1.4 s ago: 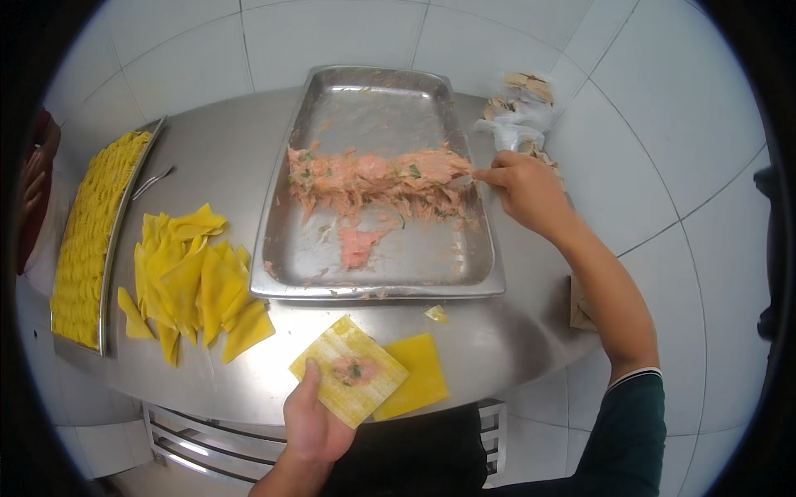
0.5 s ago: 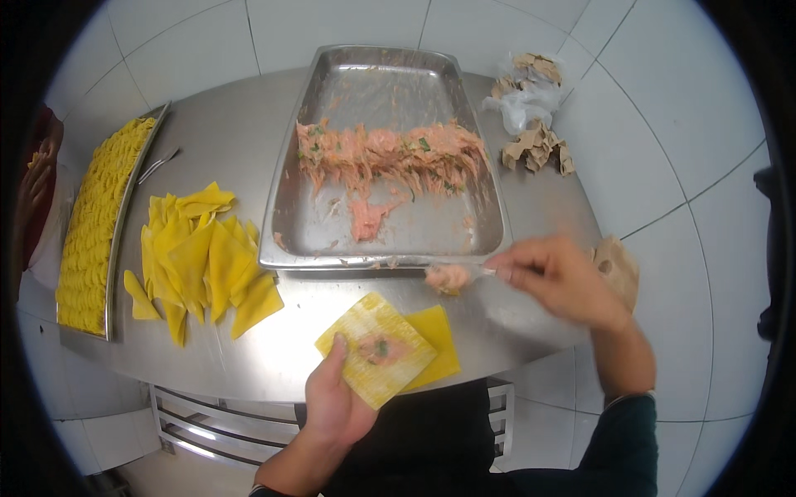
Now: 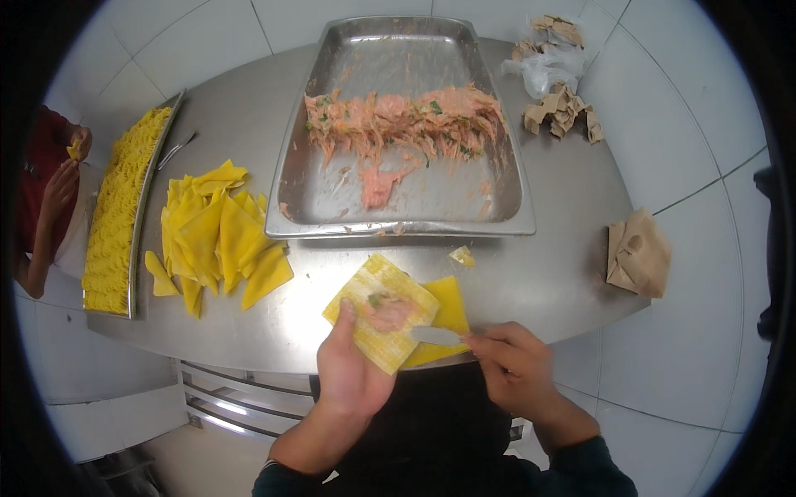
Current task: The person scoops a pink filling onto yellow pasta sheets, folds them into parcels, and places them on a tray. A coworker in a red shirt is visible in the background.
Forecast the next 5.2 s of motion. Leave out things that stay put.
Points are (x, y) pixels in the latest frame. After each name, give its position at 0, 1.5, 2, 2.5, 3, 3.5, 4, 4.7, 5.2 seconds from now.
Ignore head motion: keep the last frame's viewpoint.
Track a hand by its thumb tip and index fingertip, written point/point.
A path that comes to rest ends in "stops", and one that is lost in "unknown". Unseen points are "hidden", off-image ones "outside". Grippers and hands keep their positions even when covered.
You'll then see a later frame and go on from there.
small metal spreader: (443, 337) (495, 262) (494, 93) (473, 167) (430, 294) (517, 252) (481, 139) (498, 199) (424, 325)
yellow pasta sheet: (382, 313) (236, 232) (236, 232) (236, 232) hidden hidden hidden hidden hidden
yellow pasta sheet: (442, 316) (442, 316) (428, 312) (379, 302) (391, 311) (363, 316) (364, 322) (366, 326) (395, 316)
left hand: (342, 298)/(377, 277) (222, 281)/(205, 255) (457, 350)/(451, 325) (345, 308)/(352, 303) (348, 295)/(391, 271) (321, 301)/(358, 280) (322, 309)/(357, 291) (330, 313)/(361, 293) (355, 299)/(390, 280)
right hand: (474, 356)/(464, 334) (523, 303)/(517, 268) (522, 93)/(510, 88) (529, 128)/(527, 130) (478, 317)/(447, 295) (551, 283)/(533, 254) (518, 139)/(494, 134) (523, 190)/(507, 189) (467, 346)/(440, 331)

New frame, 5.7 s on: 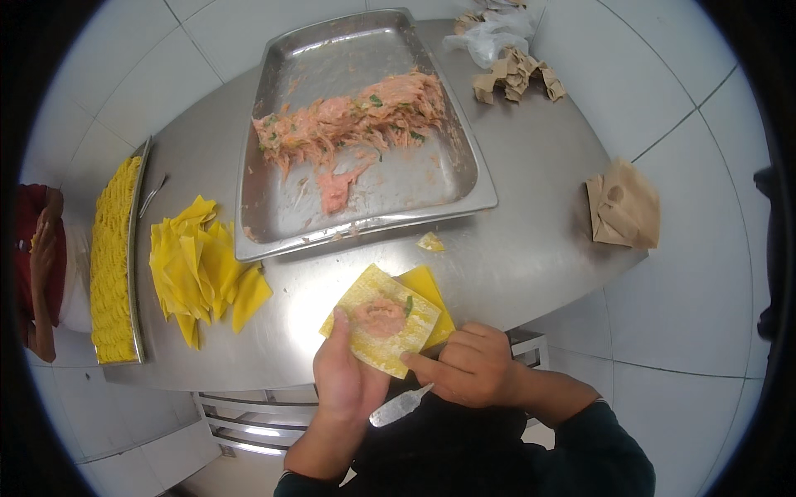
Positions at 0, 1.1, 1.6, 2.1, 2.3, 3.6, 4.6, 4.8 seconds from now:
small metal spreader: (402, 405) (465, 321) (477, 287) (483, 340) (466, 349) hidden (371, 314) (377, 320)
yellow pasta sheet: (382, 319) (410, 351) (429, 339) (424, 339) (418, 344) (198, 260) hidden hidden
yellow pasta sheet: (429, 298) (429, 298) (429, 298) (429, 298) (429, 298) (329, 316) (342, 316) (348, 319)
left hand: (333, 308)/(368, 284) (415, 361)/(413, 340) (399, 345)/(399, 328) (418, 341)/(423, 328) (410, 342)/(416, 328) (299, 317)/(315, 301) (299, 311)/(340, 280) (303, 313)/(337, 286)
right hand: (424, 371)/(406, 354) (446, 348)/(455, 335) (453, 337)/(441, 318) (439, 346)/(438, 326) (435, 347)/(433, 324) (460, 134)/(443, 122) (426, 329)/(379, 313) (431, 333)/(388, 320)

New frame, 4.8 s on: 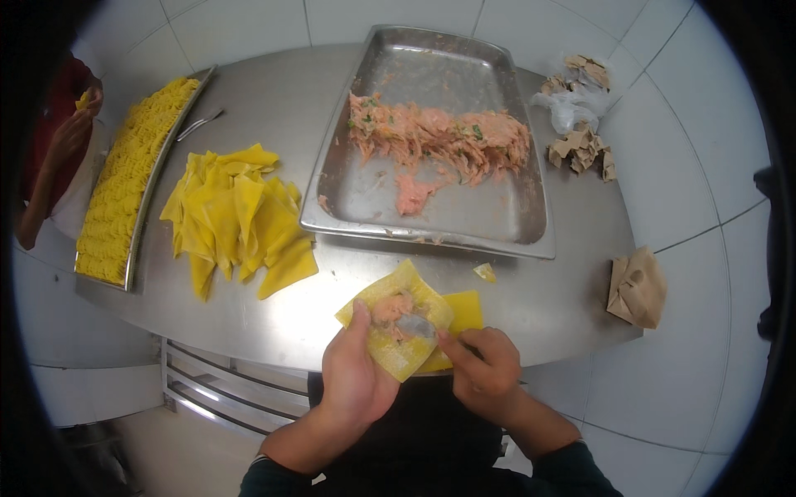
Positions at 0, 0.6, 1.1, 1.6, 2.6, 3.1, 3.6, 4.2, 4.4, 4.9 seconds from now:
small metal spreader: (420, 328) (425, 370) (506, 303) (491, 355) (503, 351) (536, 301) (517, 184) (505, 167) (505, 170) (496, 197)
yellow pasta sheet: (396, 319) (412, 313) (440, 321) (427, 366) (444, 347) (233, 189) hidden hidden hidden hidden
yellow pasta sheet: (461, 316) (461, 316) (461, 316) (461, 316) (461, 316) (456, 324) (449, 320) (446, 316) (413, 305) (367, 318)
left hand: (352, 301)/(391, 285) (376, 301)/(413, 293) (447, 328)/(462, 315) (433, 380)/(433, 353) (417, 345)/(418, 329) (453, 358)/(450, 329) (466, 356)/(464, 338) (469, 337)/(465, 333) (386, 311)/(390, 306) (327, 304)/(359, 285)
right hand: (462, 353)/(437, 330) (443, 367)/(434, 348) (463, 320)/(468, 304) (458, 363)/(462, 351) (472, 358)/(475, 338) (537, 322)/(530, 304) (548, 212)/(538, 192) (522, 191)/(509, 178) (524, 187)/(511, 175) (521, 204)/(514, 198)

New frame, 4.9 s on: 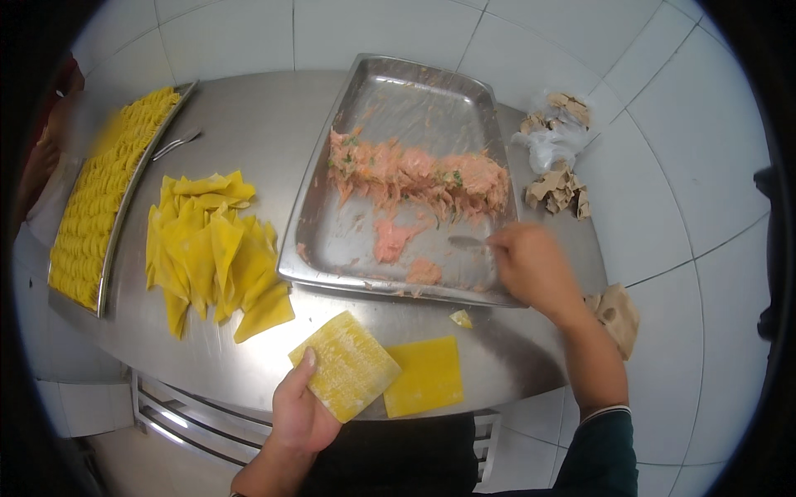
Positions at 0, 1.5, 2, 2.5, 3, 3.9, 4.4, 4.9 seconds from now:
small metal spreader: (473, 242) (381, 428) (447, 402) (474, 398) (505, 266) (497, 224) (441, 343) (410, 381)
yellow pasta sheet: (346, 365) (375, 363) (413, 390) (431, 412) (228, 258) hidden hidden hidden
yellow pasta sheet: (424, 376) (424, 376) (424, 376) (424, 376) (424, 376) (425, 366) (379, 364) (370, 359)
left hand: (304, 349)/(335, 329) (321, 347)/(362, 332) (378, 387)/(413, 367) (431, 428)/(429, 401) (236, 325)/(213, 296) (428, 376)/(426, 369) (318, 333)/(376, 321) (322, 341)/(362, 325)
right hand: (497, 249)/(491, 243) (410, 426)/(402, 405) (444, 395)/(457, 376) (462, 409)/(469, 398) (533, 293)/(529, 267) (524, 220)/(521, 220) (473, 355)/(460, 334) (449, 404)/(437, 384)

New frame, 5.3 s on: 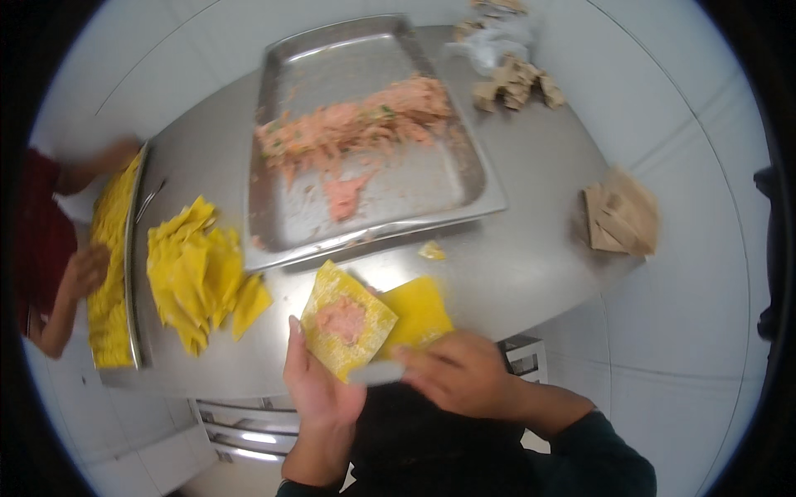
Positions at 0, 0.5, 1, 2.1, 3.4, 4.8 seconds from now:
small metal spreader: (381, 372) (411, 349) (443, 332) (453, 324) (467, 257) (439, 100)
yellow pasta sheet: (346, 321) (402, 330) (404, 353) (410, 356) (189, 280) hidden
left hand: (294, 318)/(340, 287) (393, 361)/(405, 324) (419, 366)/(410, 347) (400, 364)/(393, 342) (434, 362)/(419, 345) (431, 344)/(421, 324)
right hand: (417, 373)/(392, 356) (426, 353)/(424, 333) (436, 347)/(437, 332) (439, 356)/(435, 318) (501, 277)/(489, 256) (460, 102)/(453, 101)

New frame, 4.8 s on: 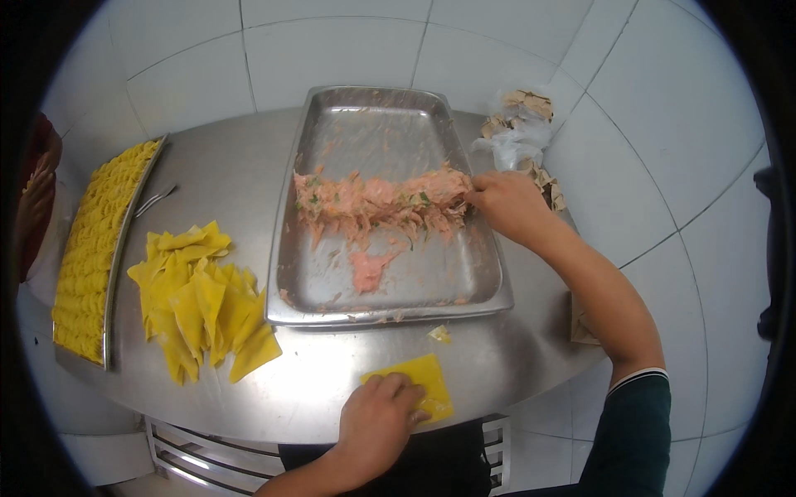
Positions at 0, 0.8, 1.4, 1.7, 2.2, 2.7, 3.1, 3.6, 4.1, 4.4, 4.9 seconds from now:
small metal spreader: (465, 195) (478, 324) (403, 389) (393, 385) (390, 457) (438, 408) (476, 399) (473, 418) (502, 387) (474, 409) (495, 349)
yellow pasta sheet: (414, 385) (367, 373) (365, 377) (373, 384) (390, 390) (400, 402) (424, 419) (430, 425) (438, 410) (413, 406) (191, 293)
left hand: (425, 413)/(419, 394) (318, 359)/(356, 338) (326, 372)/(357, 353) (331, 374)/(363, 357) (344, 383)/(388, 360) (423, 425)/(419, 395) (427, 436)/(424, 405) (445, 438)/(446, 415) (432, 415)/(432, 402) (359, 406)/(366, 398) (419, 419)/(412, 391)
right hand: (483, 201)/(477, 198) (493, 339)/(483, 327) (445, 411)/(424, 392) (442, 411)/(421, 394) (412, 451)/(405, 429) (440, 410)/(447, 392) (451, 413)/(457, 412) (455, 424)/(458, 407) (446, 413)/(446, 400) (441, 412)/(446, 393) (497, 374)/(493, 351)

